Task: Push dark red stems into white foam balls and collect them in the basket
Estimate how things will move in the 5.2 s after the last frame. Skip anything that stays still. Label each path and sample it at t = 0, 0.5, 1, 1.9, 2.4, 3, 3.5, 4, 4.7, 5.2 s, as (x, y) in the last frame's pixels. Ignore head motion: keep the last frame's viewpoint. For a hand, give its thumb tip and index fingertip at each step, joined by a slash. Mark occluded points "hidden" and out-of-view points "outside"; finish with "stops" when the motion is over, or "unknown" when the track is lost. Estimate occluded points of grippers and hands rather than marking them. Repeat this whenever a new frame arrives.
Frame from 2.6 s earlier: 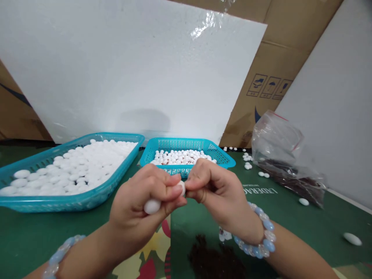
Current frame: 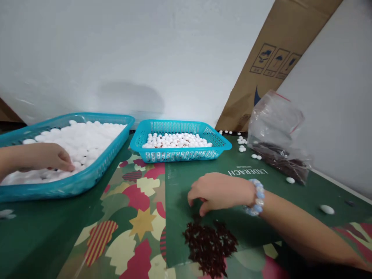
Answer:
white foam ball: hidden (202, 201) (206, 199) (194, 168) (188, 155) (192, 165) (201, 166) (197, 165) (196, 167) (198, 174)
white foam ball: hidden hidden (89, 142) (147, 192) (142, 192) (136, 198) hidden hidden hidden hidden
white foam ball: hidden hidden (114, 138) (147, 148) (170, 154) (161, 166) (150, 169) (152, 164) (156, 172) (161, 184)
white foam ball: hidden hidden hidden (156, 174) (151, 177) (147, 183) (129, 173) (133, 169) (137, 173) (140, 187)
dark red stem: hidden hidden hidden hidden hidden hidden (174, 172) (170, 170) (166, 172) (171, 186)
right hand: (199, 218)/(192, 209) (198, 211)/(200, 215) (209, 210)/(205, 216) (170, 160)/(153, 159) (167, 155)/(169, 150) (165, 169)/(165, 164) (171, 167)/(174, 176) (170, 180)/(178, 178) (167, 178)/(171, 176) (165, 184)/(178, 195)

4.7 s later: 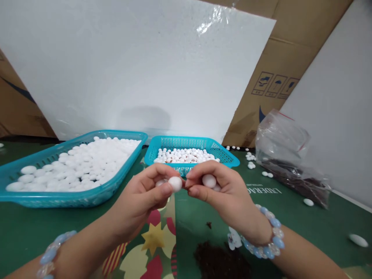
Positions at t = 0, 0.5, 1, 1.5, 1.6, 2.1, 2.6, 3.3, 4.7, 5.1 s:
white foam ball: (209, 181) (211, 186) (211, 191) (211, 191) (211, 192) hidden hidden (214, 180) hidden hidden
white foam ball: hidden hidden hidden hidden hidden hidden (159, 215) (150, 194) (152, 193) (153, 196)
white foam ball: (175, 184) (179, 194) (182, 200) (184, 204) (183, 203) (181, 201) (182, 195) (199, 175) (216, 191) (204, 179)
white foam ball: (160, 184) (162, 196) (163, 200) (163, 203) (164, 202) (161, 199) (166, 207) (155, 177) (168, 174) (173, 175)
dark red stem: (184, 184) (189, 195) (191, 203) (191, 208) (191, 208) (188, 200) (185, 191) hidden hidden hidden
left hand: (177, 181)/(174, 182) (182, 193)/(178, 193) (183, 202)/(184, 208) (183, 206)/(188, 212) (184, 206)/(187, 213) (185, 203)/(180, 209) (180, 181)/(176, 200) (162, 167)/(158, 178) (170, 170)/(171, 175) (177, 173)/(175, 171)
right hand: (185, 189)/(189, 187) (184, 194)/(195, 203) (182, 202)/(193, 208) (185, 202)/(189, 199) (184, 201)/(189, 197) (184, 198)/(169, 198) (193, 196)/(175, 189) (193, 170)/(194, 172) (201, 205)/(209, 206) (184, 200)/(185, 189)

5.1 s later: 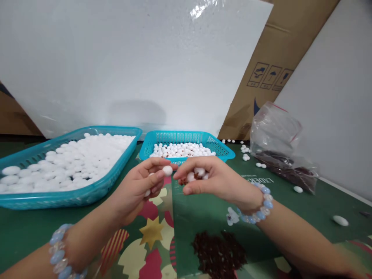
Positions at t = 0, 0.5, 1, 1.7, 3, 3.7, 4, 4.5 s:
white foam ball: (147, 192) (142, 193) (148, 180) (144, 196) (156, 182) (159, 190) (161, 192) (162, 202)
white foam ball: (199, 172) (197, 166) (200, 165) (206, 163) hidden (214, 182) (214, 185) (218, 192)
white foam ball: (167, 170) (158, 173) (167, 175) (163, 169) (175, 183) (180, 190) (180, 194) (183, 202)
dark red stem: hidden hidden hidden hidden (205, 210) (189, 198) (190, 201) (193, 207)
left hand: (171, 168)/(170, 166) (161, 169)/(159, 170) (170, 173)/(169, 169) (164, 167)/(164, 165) (177, 187)/(175, 169) (181, 194)/(180, 185) (182, 197)/(181, 192) (186, 207)/(183, 201)
right hand: (179, 194)/(180, 184) (166, 202)/(188, 184) (171, 209)/(191, 204) (181, 175)/(186, 177) (204, 209)/(204, 216) (188, 195)/(192, 201) (187, 199)/(191, 204) (192, 198)/(195, 210)

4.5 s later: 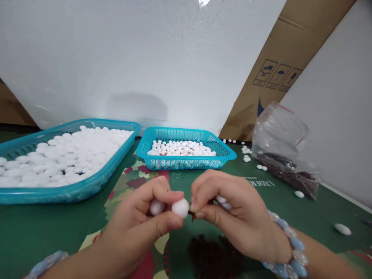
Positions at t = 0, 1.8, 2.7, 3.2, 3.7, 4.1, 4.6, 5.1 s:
white foam ball: (180, 208) (207, 175) (211, 213) (211, 209) (210, 204) (217, 197) (219, 183) (219, 190)
white foam ball: hidden hidden hidden hidden (153, 152) (170, 170) (177, 181) (184, 189)
white foam ball: hidden hidden hidden hidden (129, 174) (143, 191) (155, 181) (157, 190)
dark red stem: hidden hidden hidden hidden (202, 219) (206, 212) (199, 197) (197, 200)
left hand: (183, 213)/(180, 207) (101, 144)/(89, 159) (86, 172)/(79, 176) (102, 136)/(83, 148) (160, 150)/(162, 151) (173, 167)/(175, 160) (183, 183)/(178, 174) (188, 189)/(181, 186)
right hand: (191, 204)/(194, 219) (203, 178)/(204, 175) (196, 227)/(204, 231) (198, 237)/(191, 241) (206, 218)/(198, 224) (209, 209)/(206, 211) (200, 193)/(204, 203) (198, 190)/(199, 204)

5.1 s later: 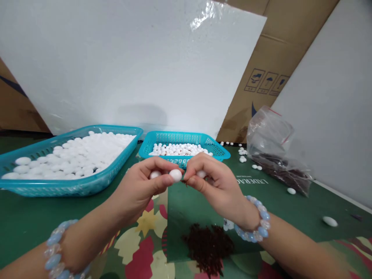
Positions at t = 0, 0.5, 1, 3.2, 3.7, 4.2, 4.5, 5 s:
white foam ball: (176, 175) (178, 181) (179, 185) (207, 145) hidden hidden hidden hidden
white foam ball: (155, 175) (158, 182) (157, 186) hidden hidden hidden hidden hidden
left hand: (179, 175)/(174, 173) (185, 181)/(172, 184) (180, 187)/(171, 198) unknown
right hand: (185, 174)/(186, 185) (187, 178)/(191, 191) (186, 180)/(190, 191) (206, 138)/(203, 142) (201, 131)/(191, 139) (185, 138)/(185, 138) (186, 139)/(188, 138) (194, 138)/(196, 136)

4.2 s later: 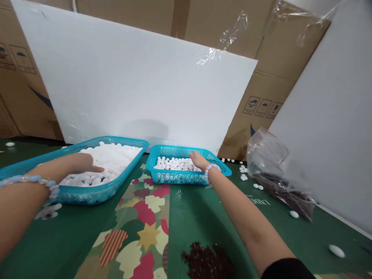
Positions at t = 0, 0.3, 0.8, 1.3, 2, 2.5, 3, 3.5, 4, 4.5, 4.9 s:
white foam ball: hidden hidden hidden (141, 151) (188, 204) (187, 201) (185, 191) (186, 199) (179, 185) (180, 188) (180, 189)
white foam ball: hidden hidden hidden hidden (176, 198) (173, 198) (166, 208) (176, 197) (167, 186) (167, 188) (168, 190)
dark red stem: hidden hidden hidden hidden hidden hidden (207, 213) (199, 208) (192, 195) (188, 192) (186, 190)
left hand: (113, 162)/(90, 170) (112, 172)/(90, 181) (109, 161)/(92, 165) (147, 152)/(144, 153) (191, 209)/(192, 202) (191, 204)/(193, 197) (187, 188)/(191, 187) (191, 196)/(193, 196) (184, 182)/(183, 182) (185, 186)/(178, 187) (187, 186)/(177, 190)
right hand: (189, 153)/(189, 153) (190, 153)/(192, 153) (198, 153)/(200, 152) (205, 250)/(194, 247) (198, 246)/(194, 249) (204, 243)/(193, 247) (209, 212)/(205, 210) (200, 213)/(202, 212) (193, 195)/(191, 185) (187, 191)/(189, 191) (187, 184)/(185, 191)

